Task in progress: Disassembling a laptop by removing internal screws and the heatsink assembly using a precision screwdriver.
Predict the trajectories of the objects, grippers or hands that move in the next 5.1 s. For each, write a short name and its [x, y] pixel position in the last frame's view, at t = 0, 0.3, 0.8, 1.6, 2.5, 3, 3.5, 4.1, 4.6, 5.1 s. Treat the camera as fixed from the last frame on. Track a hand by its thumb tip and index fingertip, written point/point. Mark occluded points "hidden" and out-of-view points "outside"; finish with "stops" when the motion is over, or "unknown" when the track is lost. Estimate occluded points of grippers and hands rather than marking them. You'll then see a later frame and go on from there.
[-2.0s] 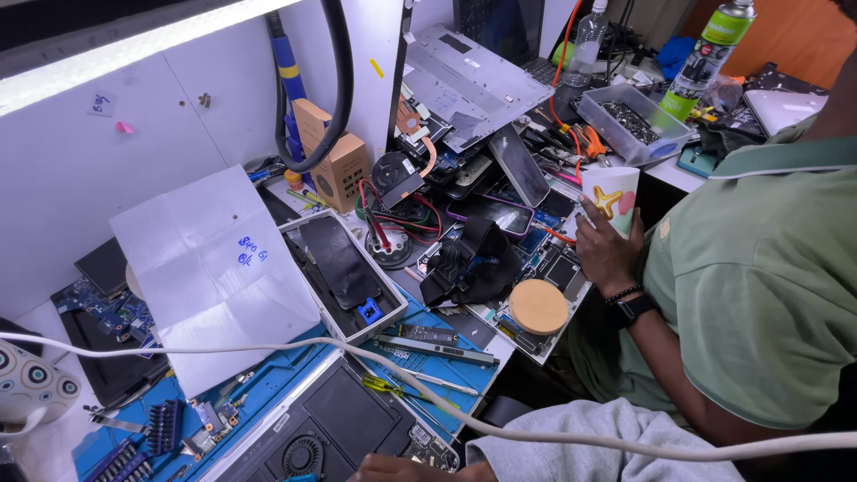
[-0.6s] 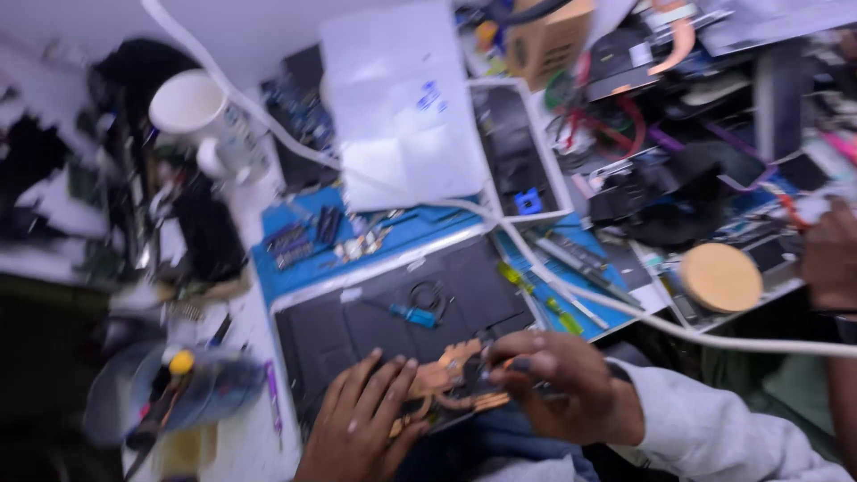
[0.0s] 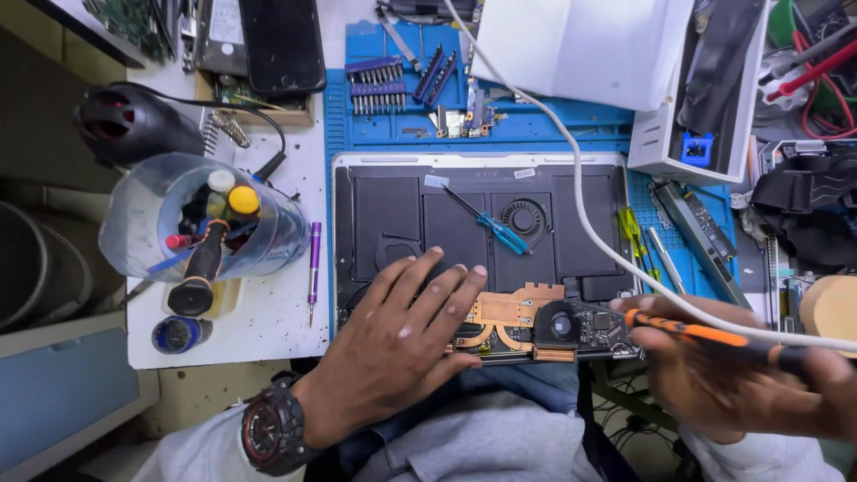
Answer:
orange and black precision screwdriver: [716, 337] [743, 356] [726, 365] [731, 374] [563, 434] outside [739, 471] [732, 386] [720, 395] [723, 395]
copper and black dual-fan heatsink assembly: [493, 316] [488, 305] [473, 294] [487, 286] [652, 375] [652, 375] [652, 375] [518, 304] [516, 293] [548, 305]
left hand: [485, 364]/[483, 275] [483, 358]/[482, 291] [531, 350]/[539, 322] [534, 329]/[529, 337] [747, 195]/[706, 210] [677, 197]/[671, 209] [626, 301]/[650, 265] [555, 375]/[571, 286] [550, 354]/[555, 273] [543, 369]/[556, 277]
right hand: [697, 348]/[650, 306] [666, 329]/[653, 313] [655, 329]/[643, 323] [667, 361]/[659, 349] [767, 351]/[788, 343] outside [703, 462]/[728, 462] [679, 378]/[757, 393] [666, 376]/[672, 360] [696, 394]/[691, 366]

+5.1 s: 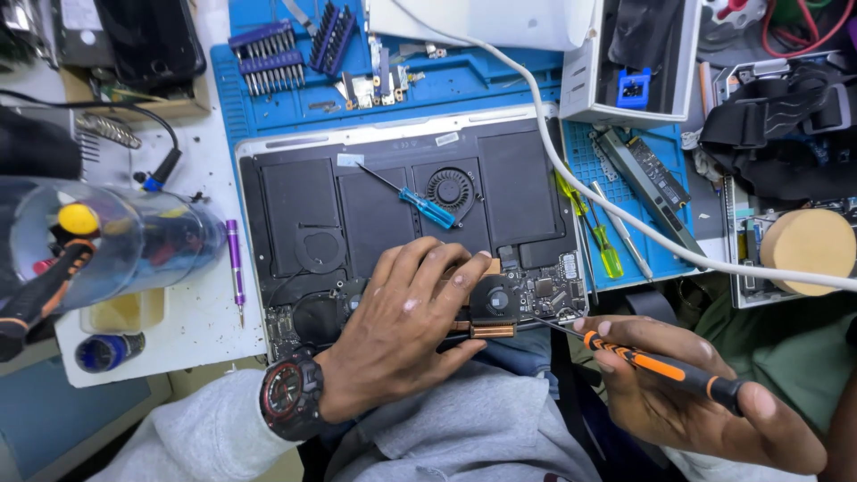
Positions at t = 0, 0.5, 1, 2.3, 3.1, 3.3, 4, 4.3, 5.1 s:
orange and black precision screwdriver: [653, 364] [649, 374] hidden [460, 430] [470, 480] [525, 470] [599, 373] [519, 364] [497, 317]
copper and black dual-fan heatsink assembly: [449, 297] [454, 308] [435, 322] outside outside outside outside [411, 325] [417, 243]
left hand: [483, 349]/[483, 255] [405, 341]/[396, 256] [380, 354]/[373, 275] [426, 259]/[442, 244] [346, 341]/[339, 317] [348, 346]/[339, 309] [438, 427]/[434, 362] [424, 346]/[412, 282] [415, 297]/[445, 268]
right hand: [626, 365]/[623, 336] [707, 371]/[609, 354] [547, 341]/[537, 317] [468, 431]/[432, 424] outside outside [547, 406]/[508, 340] [484, 357]/[481, 306] [515, 290]/[478, 267]

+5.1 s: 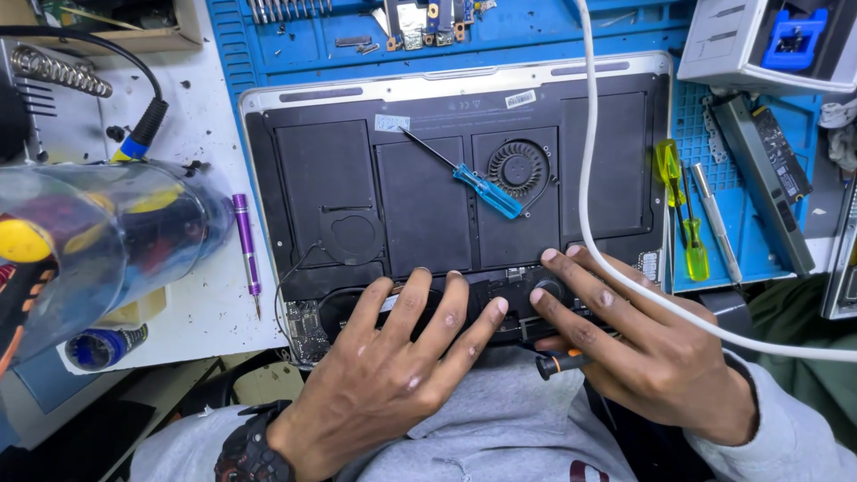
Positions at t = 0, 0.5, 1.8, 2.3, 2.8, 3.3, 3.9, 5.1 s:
orange and black precision screwdriver: [560, 363] [588, 401] [566, 371] outside [641, 381] [627, 349] [559, 385] [556, 378]
copper and black dual-fan heatsink assembly: [485, 300] [492, 324] [452, 301] [439, 313] [429, 305] [432, 299] [434, 304] [467, 332]
left hand: [462, 337]/[499, 299] [468, 359]/[481, 324] [474, 361]/[494, 309] [467, 358]/[486, 313] [457, 336]/[477, 309] [455, 329]/[472, 304] [459, 330]/[479, 306] [490, 331]/[510, 314]
right hand: [584, 331]/[538, 294] [552, 377]/[553, 321] [562, 351]/[546, 306] [609, 481]/[624, 438] [718, 408]/[597, 325] [698, 373]/[592, 297] [531, 386]/[536, 348] [539, 414]/[519, 365]

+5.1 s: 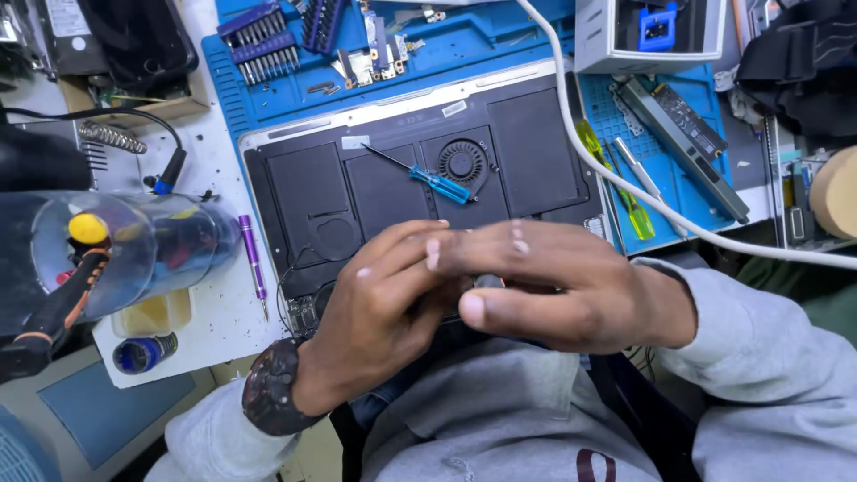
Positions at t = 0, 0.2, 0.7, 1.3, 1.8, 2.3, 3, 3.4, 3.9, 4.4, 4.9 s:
copper and black dual-fan heatsink assembly: [436, 284] [440, 285] [449, 287] [448, 294] [443, 293] [440, 287] [428, 278] [436, 277] [452, 277] stops
left hand: [452, 278]/[465, 261] [446, 264]/[474, 266] [457, 257]/[481, 266] [448, 261]/[476, 264] [476, 260]/[480, 261] [446, 263]/[473, 255] [471, 257]/[470, 245] [482, 283]/[460, 232] [474, 301]/[468, 227] [473, 302]/[467, 231] [472, 281]/[467, 241]
right hand: [480, 314]/[457, 276] [515, 292]/[483, 286] [491, 302]/[493, 294] [493, 319]/[485, 309] [505, 301]/[495, 266] [499, 295]/[497, 296] [486, 307]/[507, 293] [472, 302]/[499, 289] [479, 279]/[488, 281] [469, 278]/[486, 286] [467, 277]/[496, 276]

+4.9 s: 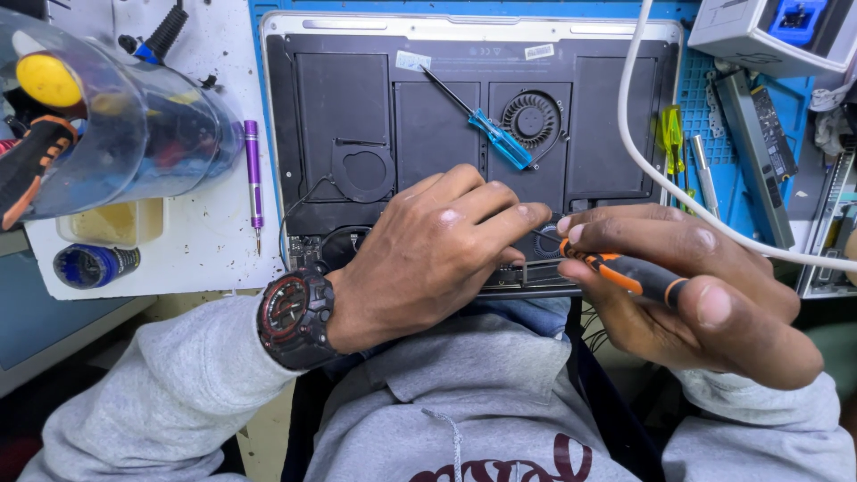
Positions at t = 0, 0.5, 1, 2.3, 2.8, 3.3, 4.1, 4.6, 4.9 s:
orange and black precision screwdriver: [621, 272] [624, 274] [613, 282] [639, 275] [674, 334] [643, 301] [645, 286] [649, 285] [638, 284]
copper and black dual-fan heatsink assembly: [506, 254] [506, 263] [504, 266] [506, 253] [507, 256] [521, 260] [476, 257] [453, 259] [448, 256]
left hand: [527, 259]/[537, 214] [521, 229]/[555, 231] [533, 240]/[561, 234] [523, 263]/[511, 226] [520, 259]/[524, 228] [504, 233]/[525, 238] [544, 223]/[547, 225] [557, 233]/[544, 254] [549, 223]/[545, 238]
right hand: [563, 261]/[715, 288] [561, 257]/[707, 295] [565, 286]/[689, 301] [595, 287]/[648, 248] [612, 316]/[686, 317] [616, 304]/[667, 270] [611, 282]/[644, 237] [616, 283]/[654, 237] [613, 285]/[637, 235]

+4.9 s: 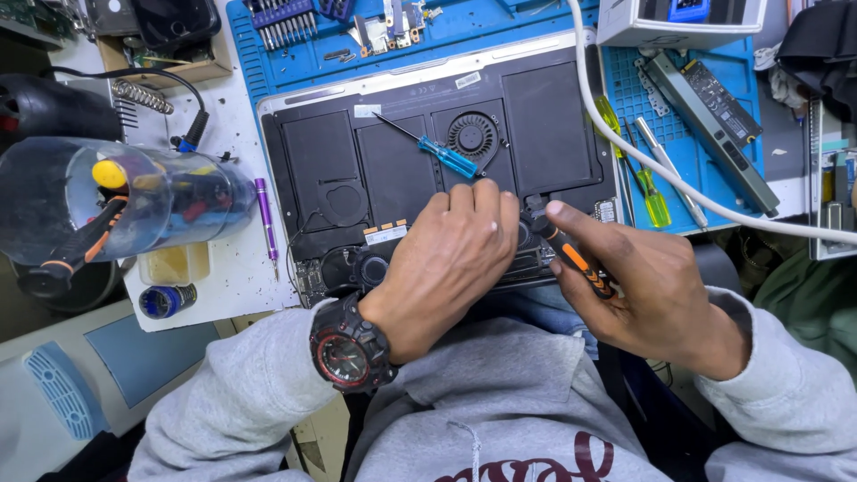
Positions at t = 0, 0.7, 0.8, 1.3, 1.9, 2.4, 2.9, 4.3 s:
orange and black precision screwdriver: [573, 257] [631, 309] [662, 370] [529, 253] [516, 247] [514, 243] [489, 245] [463, 245]
copper and black dual-fan heatsink assembly: [408, 257] [442, 252] [431, 252] [415, 245] stops
left hand: [490, 216]/[493, 230] [457, 233]/[473, 224] [443, 239]/[479, 204] [434, 228]/[459, 227] [430, 228]/[451, 235] [429, 224]/[450, 232] [435, 226]/[452, 229] [424, 225]/[450, 233]
right hand: [558, 262]/[557, 213] [594, 327]/[624, 287] [591, 355]/[608, 327] [531, 255]/[508, 227] [510, 258]/[492, 224] [503, 250]/[508, 225] [505, 257]/[494, 238] [476, 246]/[455, 253]

